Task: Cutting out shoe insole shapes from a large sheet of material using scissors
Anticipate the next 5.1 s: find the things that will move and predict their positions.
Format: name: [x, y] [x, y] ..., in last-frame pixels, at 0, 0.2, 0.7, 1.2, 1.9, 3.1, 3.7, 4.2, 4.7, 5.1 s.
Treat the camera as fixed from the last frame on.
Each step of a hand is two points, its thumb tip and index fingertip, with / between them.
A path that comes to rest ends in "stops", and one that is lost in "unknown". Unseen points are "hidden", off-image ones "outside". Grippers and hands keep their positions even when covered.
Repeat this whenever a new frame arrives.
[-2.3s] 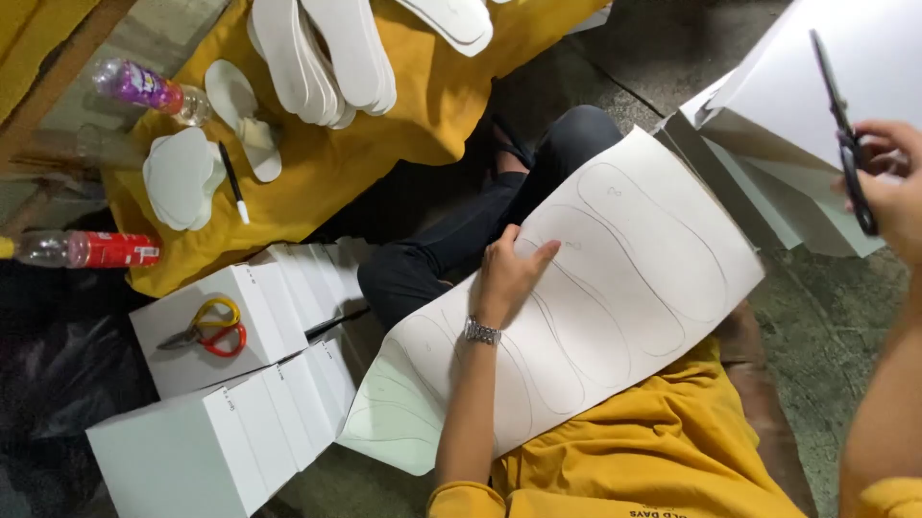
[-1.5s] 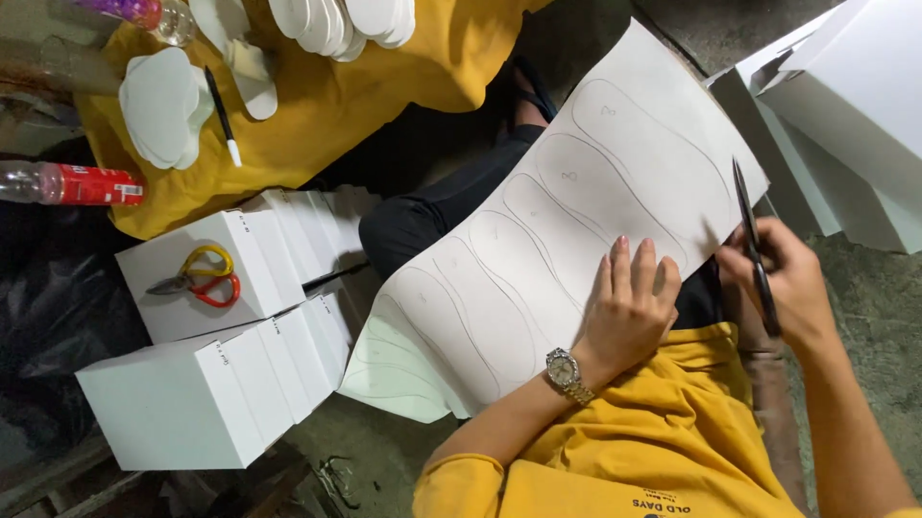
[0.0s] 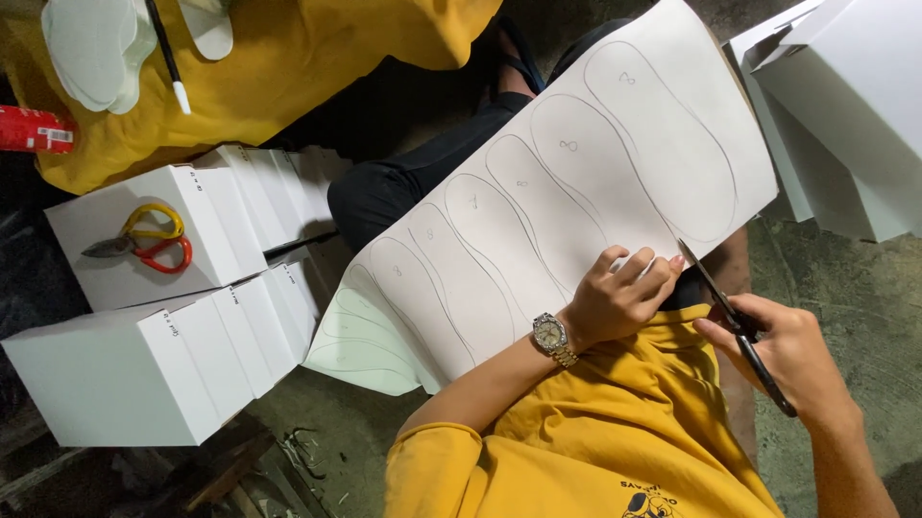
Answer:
large black scissors: [736, 324] [738, 324] [730, 320] [730, 314] [727, 309] [720, 298] [718, 296] [711, 293] [706, 285] [704, 283]
left hand: [678, 263]/[676, 265] [674, 268]/[679, 261] [675, 276]/[682, 268] [678, 275]/[686, 270] [678, 278]/[684, 272] [674, 282]/[684, 270] stops
right hand: [700, 330]/[711, 325] [705, 330]/[719, 337] [696, 324]/[711, 328] [701, 322]/[711, 323] [691, 317]/[714, 326] [689, 302]/[711, 311] [683, 301]/[696, 307] [676, 292]/[679, 292] [673, 282]/[685, 298] [669, 280]/[674, 289]

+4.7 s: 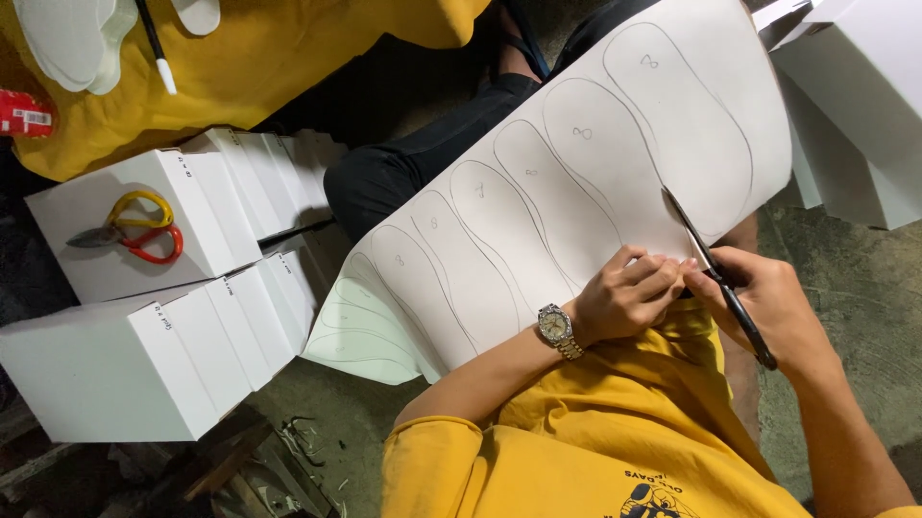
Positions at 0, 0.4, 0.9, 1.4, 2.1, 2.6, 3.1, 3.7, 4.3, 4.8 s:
large black scissors: [717, 276] [715, 274] [712, 271] [709, 260] [703, 247] [700, 244] [697, 232] [693, 211] [713, 229] [725, 224]
large white sheet with traced insole outlines: [552, 209] [551, 208] [551, 207] [551, 206] [557, 204] [557, 206] [560, 208] [563, 212] [584, 211] [585, 226]
left hand: [679, 276]/[687, 271] [682, 278]/[686, 271] [678, 278]/[675, 286] [680, 285]/[672, 288] [678, 286]/[672, 289] [672, 292]/[669, 294] [678, 299]/[669, 302] [687, 295]/[671, 302] [648, 95]/[628, 96] [642, 102]/[635, 80]
right hand: [683, 273]/[694, 289] [680, 271]/[684, 280] [679, 266]/[690, 285] [679, 252]/[711, 287] [672, 238]/[695, 274] [667, 237]/[700, 274] [663, 225]/[687, 259] [660, 210]/[702, 234] [674, 234]/[715, 248] [687, 229]/[719, 234]

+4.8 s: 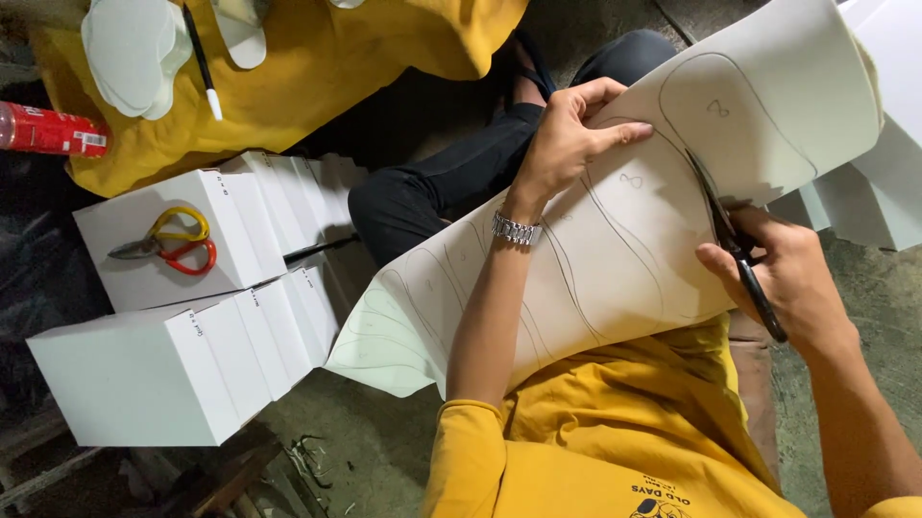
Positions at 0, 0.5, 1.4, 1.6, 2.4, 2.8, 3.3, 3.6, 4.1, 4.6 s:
large black scissors: [735, 245] [747, 237] [746, 224] [744, 225] [738, 224] [739, 218] [732, 197] [733, 193] [752, 239] [679, 224]
large white sheet with traced insole outlines: [602, 242] [597, 267] [594, 311] [599, 314] [584, 344] stops
white strip with one insole outline: hidden hidden hidden hidden hidden [810, 95] [808, 76] [801, 74] outside [447, 15]
left hand: [652, 132]/[645, 112] [668, 145]/[662, 119] [684, 159]/[682, 80] [684, 159]/[672, 77] [690, 92]/[698, 62] [771, 80]/[718, 103] [765, 64]/[694, 85] [762, 53]/[732, 87] outside/[629, 17] [421, 54]/[410, 7]
right hand: [698, 249]/[729, 254] [720, 252]/[722, 222] [711, 245]/[732, 217] [707, 240]/[739, 235] [691, 230]/[725, 206] [689, 234]/[762, 235] [686, 214]/[722, 185] [684, 211]/[757, 208] [706, 256]/[705, 222] [655, 239]/[678, 211]

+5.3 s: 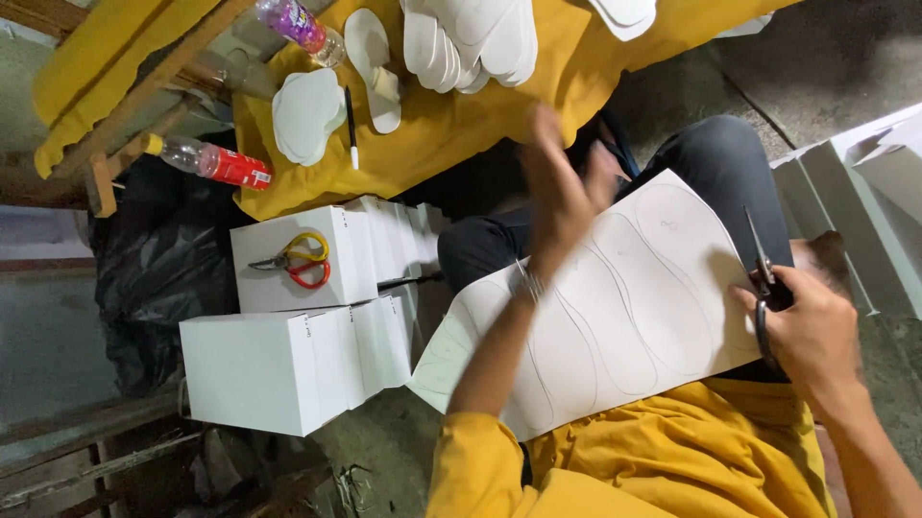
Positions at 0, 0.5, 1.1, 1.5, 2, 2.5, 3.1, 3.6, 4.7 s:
large black scissors: [764, 281] [791, 278] [913, 347] [832, 446] [802, 420] [807, 415] [813, 408] [815, 399] [816, 389]
large white sheet with traced insole outlines: [598, 305] [604, 301] [632, 291] [641, 287] [643, 289] stops
left hand: [599, 150]/[544, 113] [669, 378]/[680, 329] [749, 348]/[768, 333] [756, 340]/[759, 341] [758, 349]/[763, 348] [767, 360]/[775, 354] [771, 373]/[783, 364] [773, 378]/[781, 368] [772, 380]/[773, 379]
right hand: [737, 295]/[763, 274] [761, 281]/[767, 275] [867, 339]/[880, 340] [798, 441]/[799, 434] [763, 415]/[781, 429] [767, 413]/[782, 421] [769, 409]/[785, 400] [773, 396]/[804, 409] [776, 387]/[790, 393]

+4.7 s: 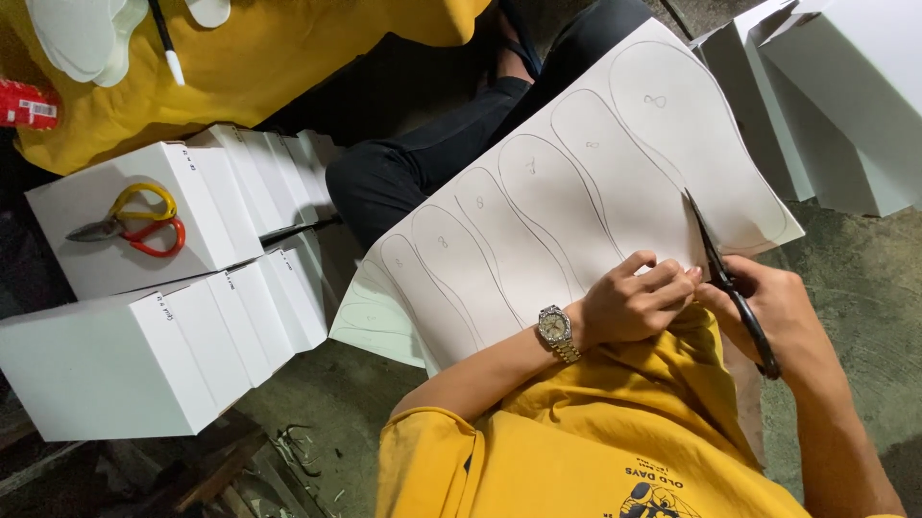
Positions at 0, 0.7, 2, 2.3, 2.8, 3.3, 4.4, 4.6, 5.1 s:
large black scissors: [726, 282] [729, 278] [749, 275] [744, 264] [740, 252] [729, 240] [710, 224] [702, 221] [690, 209]
left hand: [691, 281]/[690, 280] [691, 291]/[694, 290] [709, 320]/[710, 314] [702, 312]/[712, 311] [706, 312]/[715, 307] [703, 315]/[706, 315] [697, 313]/[687, 323] [700, 313]/[705, 316] [701, 312]/[708, 309]
right hand: [692, 287]/[702, 289] [695, 283]/[714, 296] [711, 297]/[756, 297] [711, 288]/[758, 287] [698, 274]/[750, 272] [689, 254]/[731, 261] [669, 233]/[732, 243] [670, 226]/[720, 244] [653, 205]/[710, 232]

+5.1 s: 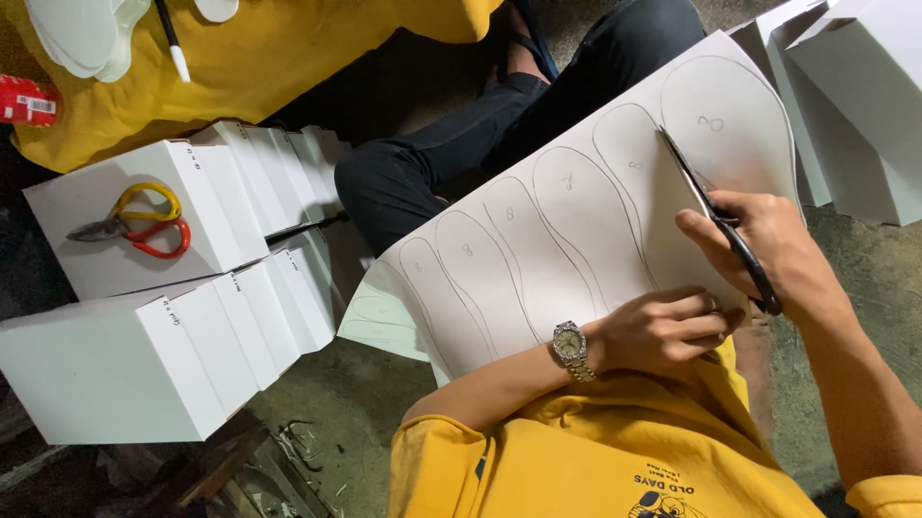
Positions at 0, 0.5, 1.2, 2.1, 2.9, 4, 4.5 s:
large black scissors: [717, 219] [703, 195] [701, 173] [693, 162] [687, 148] [709, 207] [859, 159]
large white sheet with traced insole outlines: [583, 226] [580, 224] [579, 226] [564, 250] [564, 250] [555, 252] [615, 201]
white strip with one insole outline: hidden hidden hidden [728, 81] [708, 23] hidden hidden
left hand: [726, 325]/[733, 322] [727, 324]/[737, 315] [729, 337]/[747, 326] [721, 35]/[706, 47] outside [451, 209]/[442, 217] [499, 153]/[489, 171]
right hand: [679, 214]/[737, 243] [670, 184]/[718, 218] [657, 178]/[716, 203] [640, 188]/[709, 183] [639, 181]/[720, 173] [676, 217]/[680, 196] [795, 166]/[811, 154]

